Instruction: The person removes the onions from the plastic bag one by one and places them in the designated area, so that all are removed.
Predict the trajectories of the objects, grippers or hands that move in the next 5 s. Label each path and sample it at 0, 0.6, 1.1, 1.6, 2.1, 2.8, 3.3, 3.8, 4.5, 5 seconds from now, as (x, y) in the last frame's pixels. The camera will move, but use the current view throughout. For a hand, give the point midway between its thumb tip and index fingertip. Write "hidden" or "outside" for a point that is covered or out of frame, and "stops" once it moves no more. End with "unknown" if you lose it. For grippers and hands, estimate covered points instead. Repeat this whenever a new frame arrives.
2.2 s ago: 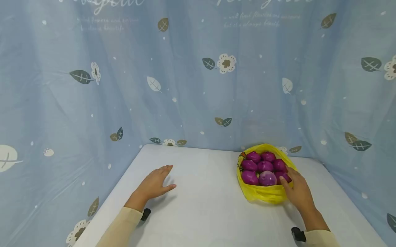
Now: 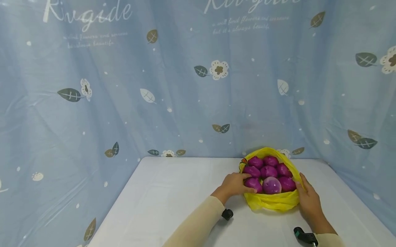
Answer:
purple onion: (253, 185) (249, 181) (236, 177) (220, 168) (217, 166) (216, 171) (220, 173) (223, 175) stops
left hand: (254, 186) (249, 182) (235, 178) (218, 169) (213, 168) (214, 174) (217, 175) (219, 171) (240, 168) (250, 169)
right hand: (302, 179) (298, 183) (294, 181) (301, 175) (299, 174) stops

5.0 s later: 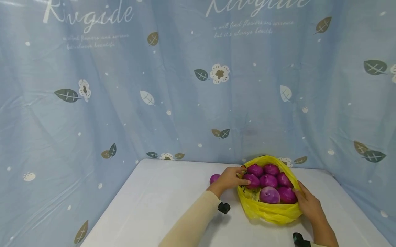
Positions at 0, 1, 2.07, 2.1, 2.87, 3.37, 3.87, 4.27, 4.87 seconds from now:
purple onion: (251, 180) (250, 182) (228, 188) (227, 187) (203, 185) (194, 183) (196, 181) stops
left hand: (249, 178) (252, 181) (230, 189) (229, 189) (203, 186) (194, 184) (196, 181) (197, 180) (193, 174)

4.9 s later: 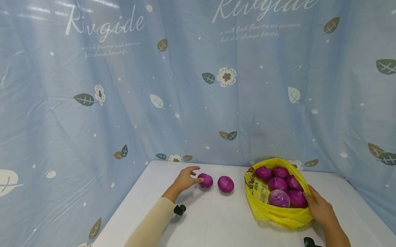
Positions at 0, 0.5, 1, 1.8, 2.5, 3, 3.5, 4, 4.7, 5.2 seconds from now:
pale purple onion: (279, 199) (279, 199) (279, 199) (279, 199) (279, 199) (279, 200) (280, 201) (272, 195) (264, 192) (255, 188)
left hand: (201, 175) (214, 174) (230, 176) (259, 186) (269, 195) (275, 200) (282, 203) (274, 197) (266, 192) (254, 187)

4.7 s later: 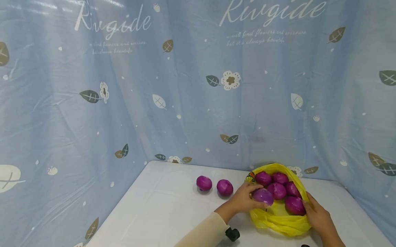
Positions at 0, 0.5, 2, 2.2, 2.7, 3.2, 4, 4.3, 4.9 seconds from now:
pale purple onion: (263, 198) (254, 193) (222, 190) (219, 191) (208, 193) (195, 190) (182, 182) stops
left hand: (265, 197) (254, 192) (223, 191) (219, 192) (208, 192) (195, 189) (181, 182) stops

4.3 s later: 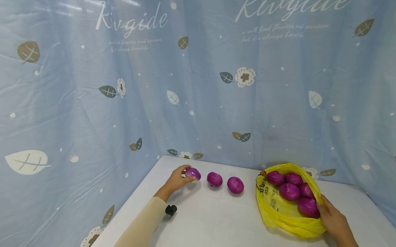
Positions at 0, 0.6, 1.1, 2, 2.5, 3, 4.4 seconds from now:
left hand: (192, 174) (191, 174) (191, 174) (192, 175) (193, 175) (193, 175) (229, 170)

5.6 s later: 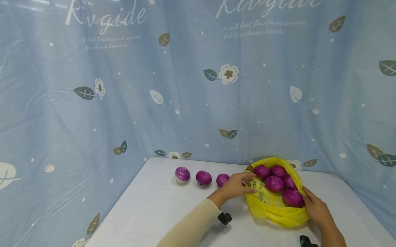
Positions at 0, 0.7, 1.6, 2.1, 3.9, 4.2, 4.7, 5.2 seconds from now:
purple onion: (293, 198) (293, 198) (293, 198) (293, 199) (253, 194) (243, 196) (229, 198) (220, 203)
left hand: (257, 186) (271, 192) (289, 199) (292, 199) (254, 196) (242, 197) (227, 199) (218, 204)

